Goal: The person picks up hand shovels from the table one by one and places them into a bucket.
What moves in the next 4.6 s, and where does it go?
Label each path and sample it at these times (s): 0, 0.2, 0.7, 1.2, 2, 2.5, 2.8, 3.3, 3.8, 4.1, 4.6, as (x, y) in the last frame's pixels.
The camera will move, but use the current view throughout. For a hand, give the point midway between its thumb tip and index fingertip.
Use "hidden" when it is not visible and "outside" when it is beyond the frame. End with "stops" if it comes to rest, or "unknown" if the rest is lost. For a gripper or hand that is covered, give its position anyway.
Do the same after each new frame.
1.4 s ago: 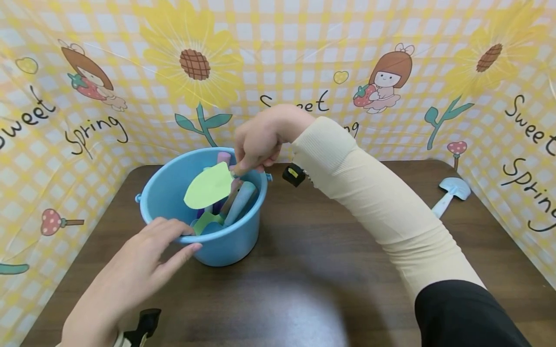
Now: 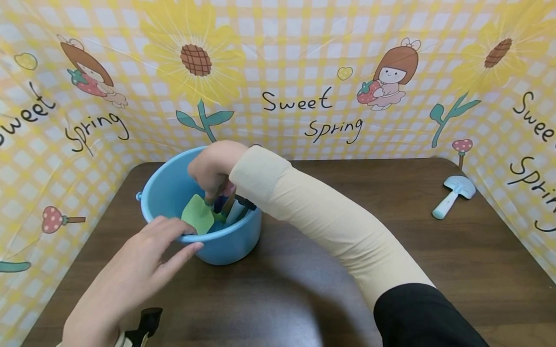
green shovel with wooden handle: (204, 209) (203, 210) (209, 220) (212, 220) stops
right hand: (202, 197) (199, 199) (200, 195) (205, 186) (230, 140) (295, 128) (335, 131) (383, 148) (432, 173) (436, 186) (438, 201)

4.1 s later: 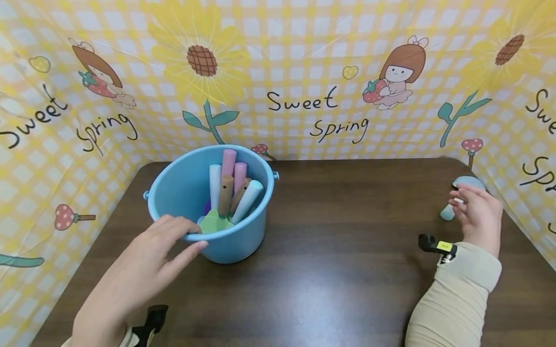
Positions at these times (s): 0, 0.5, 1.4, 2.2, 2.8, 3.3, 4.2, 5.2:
light blue shovel with pale handle: (460, 196) (460, 196) (463, 197) (461, 197) (461, 196) (456, 192) (430, 180) (427, 147)
right hand: (444, 186) (447, 202) (445, 206) (441, 209) (439, 211) (443, 204) (419, 193) (411, 170)

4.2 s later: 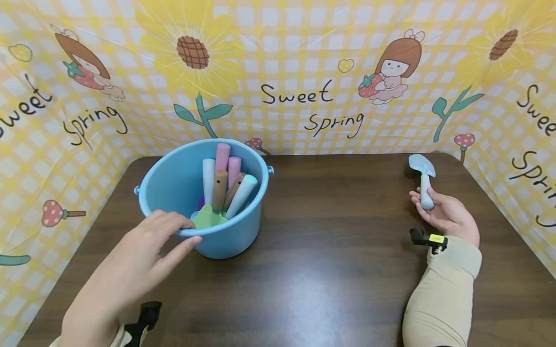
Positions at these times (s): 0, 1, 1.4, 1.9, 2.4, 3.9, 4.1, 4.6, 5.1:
light blue shovel with pale handle: (425, 177) (422, 145) (405, 134) (366, 134) (324, 142) (246, 161) (237, 162) (217, 172) (202, 184)
right hand: (412, 188) (405, 166) (392, 159) (361, 160) (326, 169) (265, 172) (257, 169) (229, 168) (205, 174)

